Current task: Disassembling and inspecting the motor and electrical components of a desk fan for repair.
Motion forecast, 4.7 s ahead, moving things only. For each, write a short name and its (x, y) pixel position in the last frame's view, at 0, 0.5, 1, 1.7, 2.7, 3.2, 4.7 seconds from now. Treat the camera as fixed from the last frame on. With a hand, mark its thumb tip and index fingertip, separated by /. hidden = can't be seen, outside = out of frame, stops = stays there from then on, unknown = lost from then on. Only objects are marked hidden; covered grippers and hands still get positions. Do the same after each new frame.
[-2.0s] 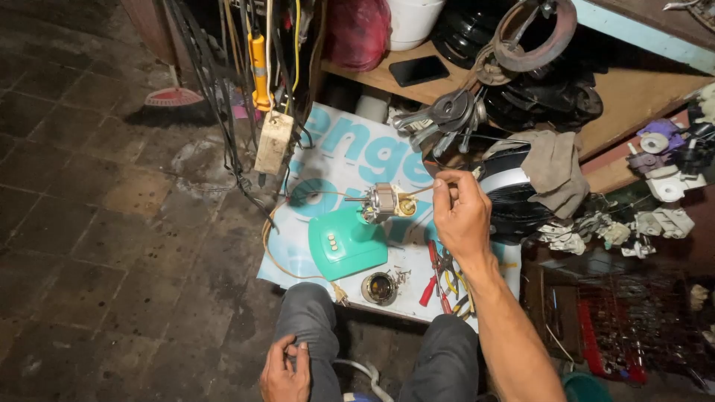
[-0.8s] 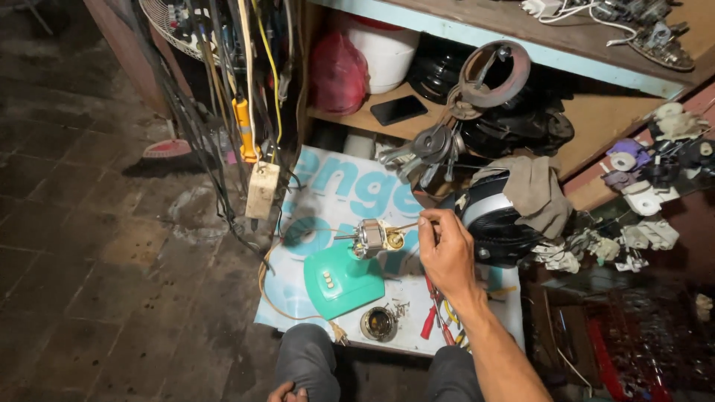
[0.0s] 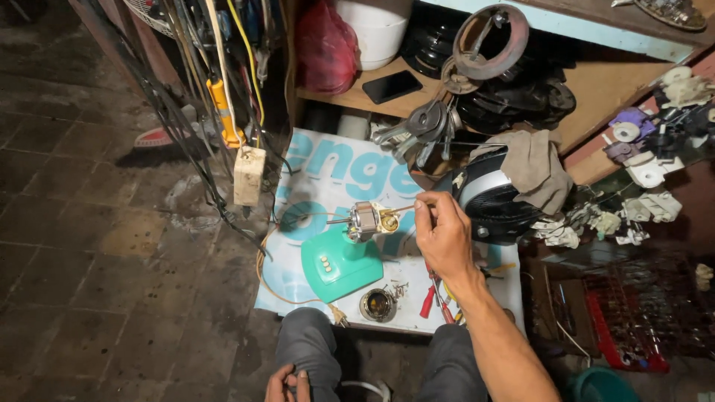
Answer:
thin wooden stick: (406, 208) (411, 209) (425, 210) (398, 302) (392, 303) (397, 305) (412, 216)
right hand: (420, 206)/(419, 200) (429, 206)/(429, 200) (446, 211)/(447, 205) (409, 308)/(410, 299) (401, 306)/(402, 298) (409, 307)/(411, 300) (423, 217)/(427, 209)

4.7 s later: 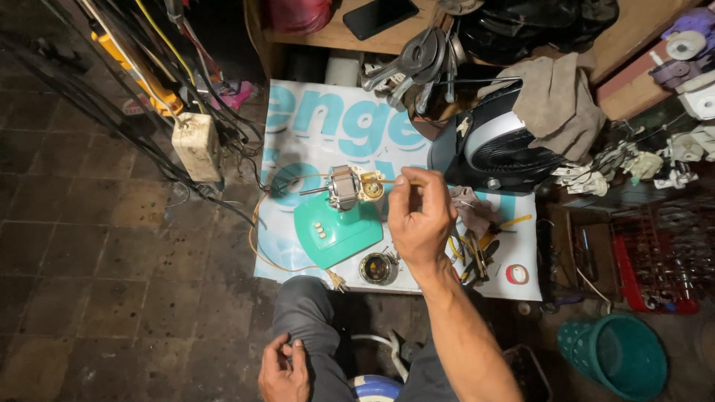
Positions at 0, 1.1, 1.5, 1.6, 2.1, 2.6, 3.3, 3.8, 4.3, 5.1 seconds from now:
thin wooden stick: (388, 182) (389, 187) (387, 184) (388, 184) (387, 186) (387, 186) (420, 198) (393, 265) hidden hidden
right hand: (402, 181)/(405, 172) (399, 186)/(402, 177) (398, 184)/(399, 174) (398, 185)/(399, 175) (397, 187)/(399, 177) (398, 188)/(399, 177) (446, 205)/(453, 200) (401, 269)/(402, 260) (380, 286)/(419, 249) (376, 279)/(420, 244)

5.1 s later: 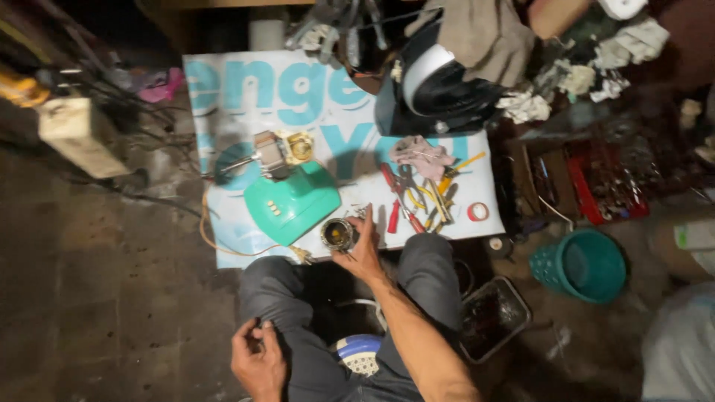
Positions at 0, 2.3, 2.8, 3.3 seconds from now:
pink rag: (421, 156) (421, 156) (434, 178) (420, 184)

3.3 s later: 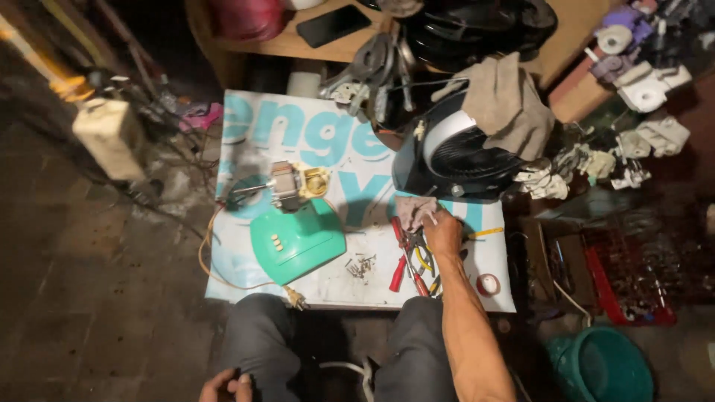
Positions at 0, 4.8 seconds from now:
pink rag: (417, 212) (444, 206)
left hand: (246, 380)/(232, 375) (277, 374)/(264, 369)
right hand: (427, 217)/(435, 217) (338, 213)/(321, 159)

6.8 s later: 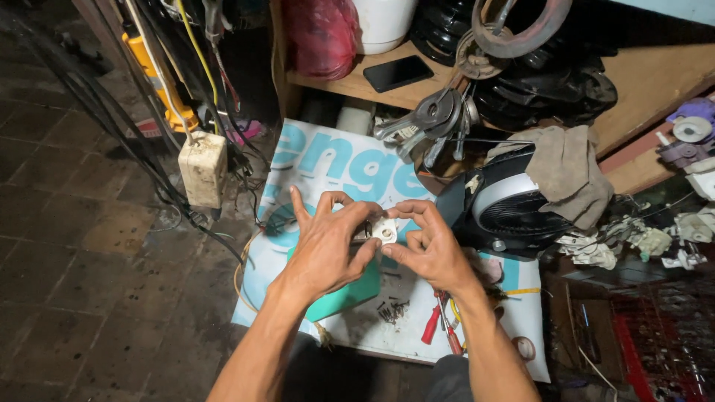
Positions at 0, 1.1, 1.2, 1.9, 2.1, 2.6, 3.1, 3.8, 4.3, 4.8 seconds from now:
left hand: (374, 244)/(376, 220) (374, 243)/(380, 233) (375, 244)/(380, 233) (382, 242)/(390, 202) (383, 245)/(387, 198) (382, 244)/(380, 190) (383, 243)/(379, 187) (380, 240)/(379, 188) (369, 247)/(377, 194) (376, 237)/(384, 222)
right hand: (386, 250)/(397, 209) (397, 243)/(397, 207) (397, 245)/(398, 207) (403, 249)/(398, 205) (402, 248)/(402, 205) (402, 247)/(397, 207) (398, 244)/(393, 205) (395, 245)/(384, 217) (400, 241)/(383, 221) (441, 287)/(440, 278)

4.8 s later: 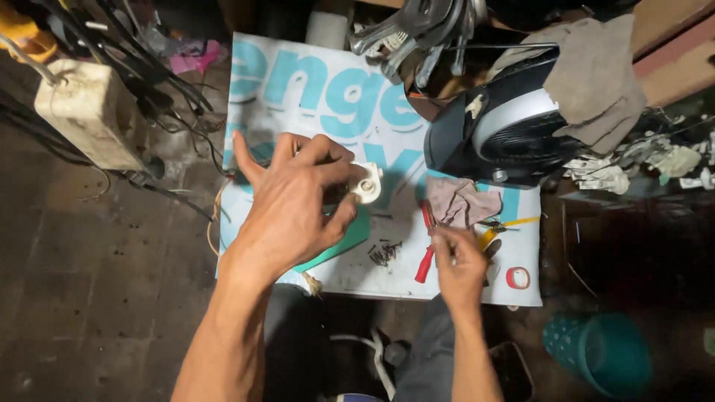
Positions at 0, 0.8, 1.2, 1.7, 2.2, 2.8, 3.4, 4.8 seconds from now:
white plastic gearbox cover: (365, 183) (378, 179) (378, 175) (371, 180) (365, 181) (361, 183) (359, 178) (354, 178)
small dark screw: hidden hidden hidden (414, 174) (373, 162) (365, 164) hidden hidden
left hand: (347, 207)/(358, 185) (365, 212)/(379, 176) (368, 206)/(380, 177) (359, 218)/(379, 185) (357, 220)/(373, 184) (356, 225)/(368, 184) (352, 220)/(369, 177) (344, 224)/(368, 175)
right hand: (434, 241)/(433, 231) (398, 229)/(397, 227) (410, 216)/(409, 209) (421, 165)/(419, 164) (380, 162)/(373, 164) (381, 166)/(365, 163) (382, 168)/(364, 163) (380, 162)/(377, 160)

